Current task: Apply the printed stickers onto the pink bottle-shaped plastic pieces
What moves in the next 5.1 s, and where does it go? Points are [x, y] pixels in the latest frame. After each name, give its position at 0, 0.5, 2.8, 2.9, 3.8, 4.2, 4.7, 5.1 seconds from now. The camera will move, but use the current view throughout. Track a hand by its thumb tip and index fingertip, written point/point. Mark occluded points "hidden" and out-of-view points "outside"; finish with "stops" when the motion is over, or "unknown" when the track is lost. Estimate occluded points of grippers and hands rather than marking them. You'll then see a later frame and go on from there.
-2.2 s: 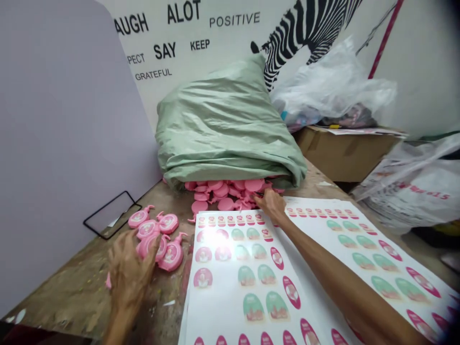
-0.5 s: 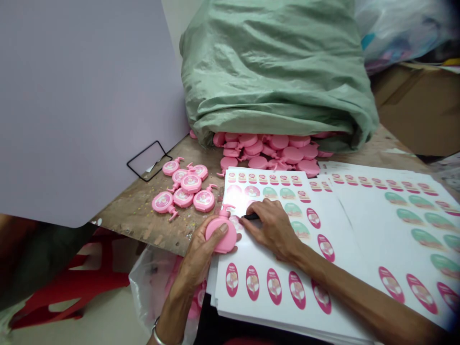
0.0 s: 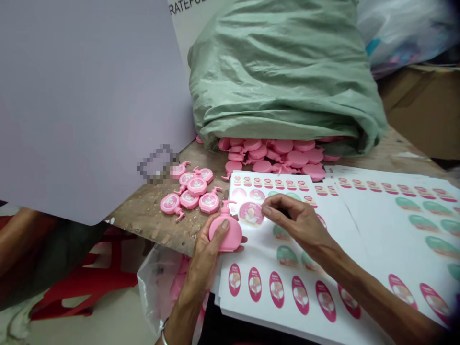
black pen-like tool: [267, 221] [285, 224] [282, 183] [305, 167] [286, 198] [275, 204] [272, 209] [277, 205]
pink bottle-shaped plastic piece: [225, 233] [253, 232] [240, 229] [233, 228] [187, 219] stops
pink bottle-shaped plastic piece: hidden hidden hidden hidden [250, 220] [245, 212] stops
round pink sticker: [251, 214] [252, 230] [237, 230] [231, 229] [185, 218] stops
left hand: [230, 219]/[232, 213] [237, 208]/[251, 208] [246, 225]/[243, 215] unknown
right hand: [260, 209]/[262, 211] [266, 224]/[261, 221] [268, 193]/[276, 175] [291, 175]/[290, 166] [272, 203]/[269, 201] [273, 203]/[273, 205] [265, 207]/[270, 212] [270, 204]/[273, 208]

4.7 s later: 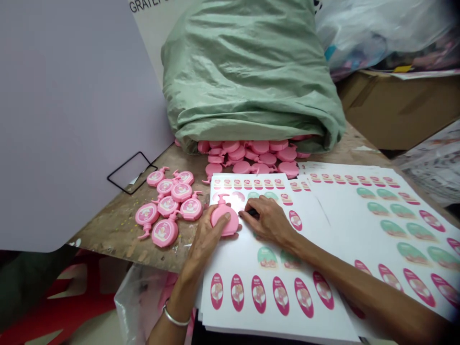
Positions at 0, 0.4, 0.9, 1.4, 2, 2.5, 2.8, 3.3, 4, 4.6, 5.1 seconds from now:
black pen-like tool: [252, 212] [256, 207] [264, 204] [257, 215] [256, 215] [256, 214] [263, 195] [262, 164] [257, 178] [233, 205] [237, 207]
pink bottle-shaped plastic piece: [225, 220] [224, 221] [221, 221] [229, 228] [231, 227] [231, 226] [227, 227] [164, 210] stops
pink bottle-shaped plastic piece: hidden hidden hidden hidden hidden hidden hidden hidden [229, 187] [200, 224] [210, 222]
round pink sticker: [241, 213] [241, 214] [241, 210] [230, 228] [231, 228] [231, 226] [227, 226] [164, 209] stops
left hand: [232, 212]/[227, 206] [232, 213]/[228, 206] [229, 212]/[225, 208] [217, 205]/[232, 204] [217, 204]/[236, 205] [216, 204]/[235, 204] [239, 225]/[234, 210] [170, 203]/[167, 207] [237, 208]/[227, 181] [206, 213]/[205, 209] [214, 212]/[217, 205]
right hand: [245, 210]/[250, 215] [250, 207]/[253, 210] [250, 204]/[258, 206] [240, 217]/[237, 217] [241, 217]/[239, 215] [240, 215]/[238, 215] [245, 208]/[250, 189] [254, 167]/[261, 167] [251, 184]/[251, 181] [232, 206]/[233, 208] [237, 207]/[238, 211]

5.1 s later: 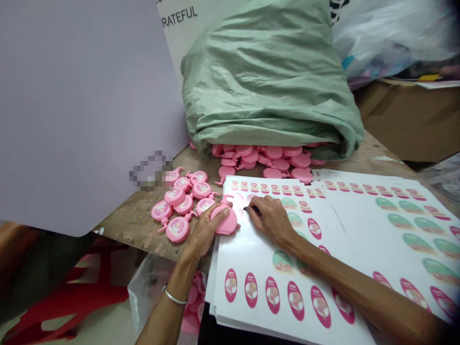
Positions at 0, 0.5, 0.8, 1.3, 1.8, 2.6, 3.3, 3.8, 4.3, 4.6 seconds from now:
black pen-like tool: [250, 208] [252, 207] [257, 210] [269, 217] [268, 215] [273, 213] stops
pink bottle-shaped plastic piece: [224, 219] [226, 219] [221, 219] [235, 220] [235, 219] [237, 218] stops
round pink sticker: [235, 211] [238, 211] [244, 199] [237, 220] [236, 219] [238, 215] stops
left hand: [229, 210]/[231, 204] [231, 212]/[230, 208] [224, 204]/[227, 202] [217, 197]/[236, 200] [215, 196]/[237, 198] [225, 197]/[234, 196] [220, 195]/[237, 197] [221, 195]/[238, 197] [220, 195]/[239, 198] [225, 195]/[234, 196]
right hand: [250, 208]/[251, 212] [241, 206]/[250, 208] [253, 194]/[256, 198] [248, 215]/[244, 212] [247, 214]/[243, 209] [251, 210]/[247, 206] [248, 212]/[245, 207] [248, 211]/[245, 207] [248, 210]/[245, 206] [252, 210]/[248, 204]

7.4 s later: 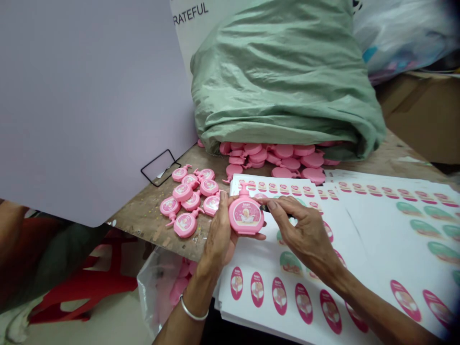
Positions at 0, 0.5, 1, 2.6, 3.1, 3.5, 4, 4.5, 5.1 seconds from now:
black pen-like tool: [269, 208] [267, 208] [268, 213] hidden [282, 192] [283, 189] [277, 195] [279, 200] [297, 193]
pink bottle-shaped plastic piece: [246, 216] [245, 215] [249, 232] [193, 187] stops
pink bottle-shaped plastic piece: hidden hidden hidden [275, 239] [242, 204] [262, 217] [247, 204] [248, 206] [244, 203]
round pink sticker: [247, 215] [246, 214] [249, 230] [193, 185] stops
round pink sticker: [262, 198] [262, 198] [262, 198] [262, 198] [262, 198] [262, 198] [262, 198] [264, 198] [270, 188]
left hand: [225, 192]/[249, 195] [250, 200]/[253, 199] unknown
right hand: [268, 204]/[256, 202] [268, 208]/[261, 200] [255, 221]/[261, 193] unknown

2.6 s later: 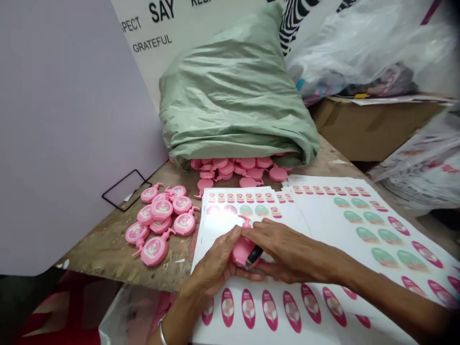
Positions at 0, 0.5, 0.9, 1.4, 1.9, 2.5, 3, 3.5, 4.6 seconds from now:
black pen-like tool: hidden [249, 201] [247, 200] [247, 204] [249, 208] [260, 201] [251, 214] [252, 214] [241, 202]
pink bottle-shaped plastic piece: [243, 250] [213, 219] [231, 230] [219, 218] [219, 220] [215, 217] [222, 219] [223, 219] [226, 223]
round pink sticker: [230, 210] [230, 210] [230, 210] [230, 210] [232, 209] [232, 200] [219, 218] [220, 217] [224, 220]
left hand: [240, 225]/[257, 235] [218, 211]/[218, 206] [236, 226]/[236, 214] [221, 207]/[220, 205] [223, 207]/[223, 208] [215, 204]/[218, 205] [204, 205]/[221, 202] [203, 204]/[221, 201] [210, 213]/[215, 211]

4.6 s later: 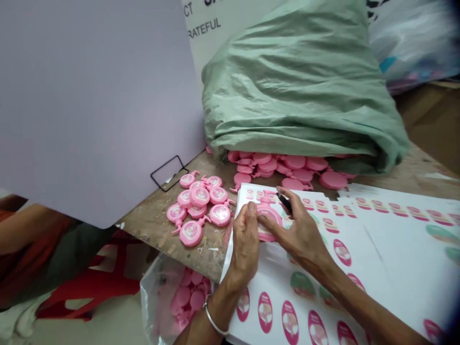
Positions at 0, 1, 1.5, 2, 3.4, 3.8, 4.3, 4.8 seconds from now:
black pen-like tool: [285, 203] [291, 222] [291, 222] [291, 222] [322, 216] [288, 206] [279, 206] [269, 208]
pink bottle-shaped plastic piece: [176, 212] [176, 212] [149, 264] hidden hidden hidden hidden hidden
pink bottle-shaped plastic piece: [190, 232] [190, 232] [172, 292] hidden hidden hidden hidden hidden
pink bottle-shaped plastic piece: [199, 196] [201, 196] [176, 236] hidden hidden hidden hidden hidden
pink bottle-shaped plastic piece: [266, 222] [202, 217] [184, 270] hidden hidden hidden hidden hidden
pink bottle-shaped plastic piece: hidden hidden hidden hidden [244, 175] [277, 207] [233, 213] [242, 210]
bunch of stickered pink plastic pieces: [204, 197] [198, 196] [166, 236] [136, 315] hidden hidden hidden hidden
round pink sticker: [190, 231] [190, 231] [171, 293] hidden hidden hidden hidden hidden
round pink sticker: [199, 195] [201, 195] [176, 235] hidden hidden hidden hidden hidden
round pink sticker: [267, 219] [202, 217] [184, 269] hidden hidden hidden hidden hidden
left hand: [255, 209]/[259, 208] [186, 165]/[194, 174] [145, 196]/[167, 205] [107, 259]/[132, 268] [249, 173]/[240, 173] [266, 216]/[282, 183] [241, 204]/[236, 201] [247, 200]/[247, 201]
right hand: [262, 211]/[279, 185] [202, 194]/[212, 180] [172, 231]/[183, 212] [136, 305]/[138, 285] [321, 209]/[318, 209] [285, 197]/[290, 211] [279, 202]/[274, 209] [266, 201]/[267, 203]

